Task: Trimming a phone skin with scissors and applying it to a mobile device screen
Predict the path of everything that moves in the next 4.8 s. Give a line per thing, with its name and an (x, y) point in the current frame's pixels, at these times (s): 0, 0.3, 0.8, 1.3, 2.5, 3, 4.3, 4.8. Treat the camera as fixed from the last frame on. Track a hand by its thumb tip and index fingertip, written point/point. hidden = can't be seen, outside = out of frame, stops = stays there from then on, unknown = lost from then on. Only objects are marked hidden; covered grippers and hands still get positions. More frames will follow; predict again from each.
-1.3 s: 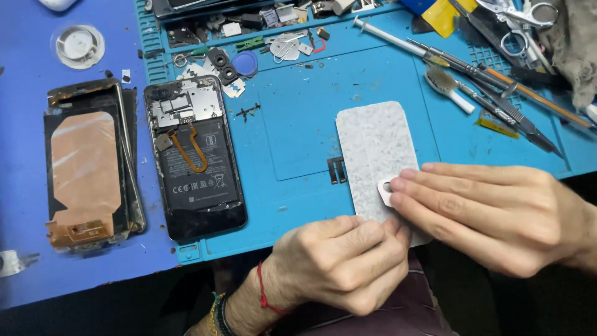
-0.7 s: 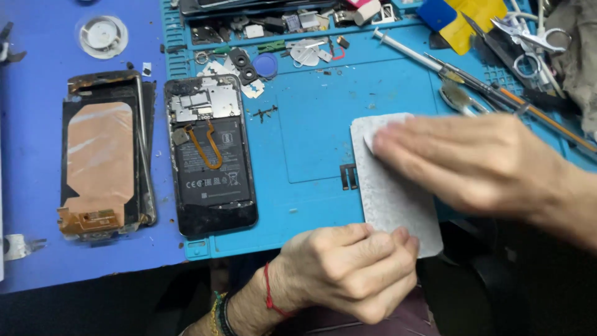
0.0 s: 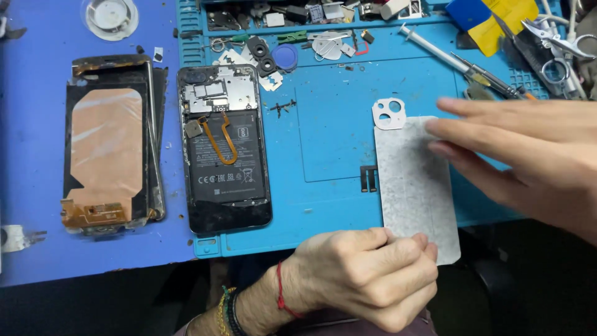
small white camera-cutout piece: (389, 113) (389, 114) (412, 196) (411, 209) (382, 179) (396, 176) (393, 144) (388, 147)
left hand: (435, 259)/(416, 273) (430, 264)/(411, 279) (430, 266)/(401, 287) (429, 265)/(404, 281) (420, 264)/(414, 259) (427, 263)/(420, 260) (432, 260)/(424, 255) (433, 265)/(424, 260)
right hand: (432, 145)/(426, 122) (401, 137)/(389, 115) (459, 228)/(417, 198) (452, 250)/(419, 212) (428, 208)/(390, 181) (439, 202)/(401, 170) (432, 198)/(399, 172) (430, 185)/(396, 164)

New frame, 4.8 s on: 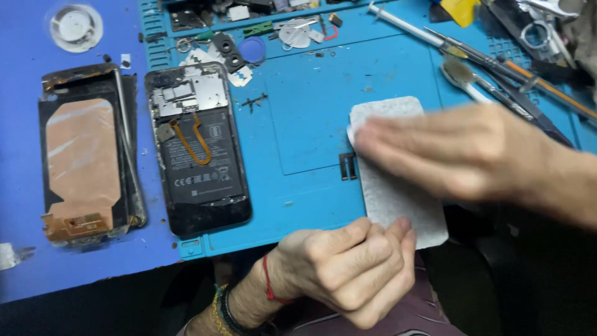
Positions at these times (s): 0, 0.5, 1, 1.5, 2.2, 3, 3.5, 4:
small white camera-cutout piece: (356, 135) (379, 204) (384, 192) (384, 201) (384, 195) (381, 118) (371, 146) (373, 184)
left hand: (411, 252)/(405, 247) (415, 253)/(413, 242) (421, 256)/(409, 248) (426, 262)/(420, 244) (434, 260)/(427, 245) (431, 258)/(424, 245) (421, 254)/(413, 245) (424, 254)/(413, 246)
right hand: (401, 171)/(368, 153) (426, 227)/(390, 193) (422, 218)/(391, 190) (417, 214)/(399, 187) (420, 211)/(395, 181) (410, 167)/(383, 145) (410, 171)/(377, 150) (413, 210)/(374, 184)

